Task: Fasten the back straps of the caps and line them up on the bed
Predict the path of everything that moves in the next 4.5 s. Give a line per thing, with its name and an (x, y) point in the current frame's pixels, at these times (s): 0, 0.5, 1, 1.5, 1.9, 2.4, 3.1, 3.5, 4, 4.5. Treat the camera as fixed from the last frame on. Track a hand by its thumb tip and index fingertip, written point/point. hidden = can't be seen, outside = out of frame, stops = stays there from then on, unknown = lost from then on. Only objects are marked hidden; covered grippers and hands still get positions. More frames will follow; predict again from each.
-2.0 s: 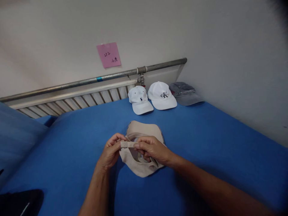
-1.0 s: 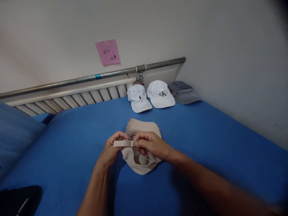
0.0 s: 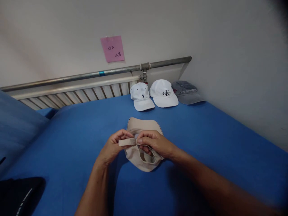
left hand: (133, 143)/(132, 138) (133, 142)/(131, 137) (134, 143)/(132, 137) (124, 131)/(132, 138) (135, 146)/(134, 138) (130, 142)/(134, 135) (134, 148)/(137, 142) (132, 151)/(135, 154) (134, 144)/(134, 144) (131, 150)/(133, 139)
right hand: (138, 140)/(139, 144) (139, 139)/(140, 143) (138, 140)/(140, 144) (137, 140)/(140, 144) (135, 145)/(140, 148) (138, 142)/(141, 144) (140, 142)/(139, 137) (137, 145)/(135, 141) (142, 147)/(134, 138) (145, 148)/(133, 138)

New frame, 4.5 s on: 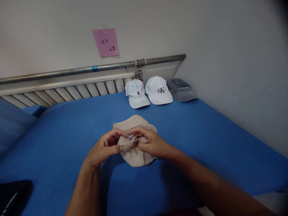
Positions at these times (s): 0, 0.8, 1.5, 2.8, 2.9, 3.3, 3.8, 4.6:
left hand: (125, 147)/(127, 136) (125, 139)/(124, 138) (129, 138)/(129, 138) (131, 137)/(126, 139) (131, 137)/(126, 140) (130, 137)/(125, 138) (131, 137)/(128, 137) (131, 140)/(125, 141)
right hand: (139, 145)/(127, 135) (134, 142)/(127, 136) (133, 141)/(136, 143) (134, 138)/(134, 141) (134, 137)/(134, 139) (132, 139)/(132, 140) (132, 138)/(133, 139) (132, 141)/(133, 139)

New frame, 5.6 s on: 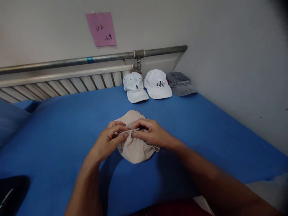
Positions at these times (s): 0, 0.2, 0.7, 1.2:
left hand: (128, 134)/(129, 133) (127, 133)/(131, 132) (118, 137)/(121, 138) (130, 144)/(128, 144)
right hand: (133, 134)/(132, 131) (134, 133)/(132, 131) (141, 132)/(140, 125) (138, 138)/(138, 135)

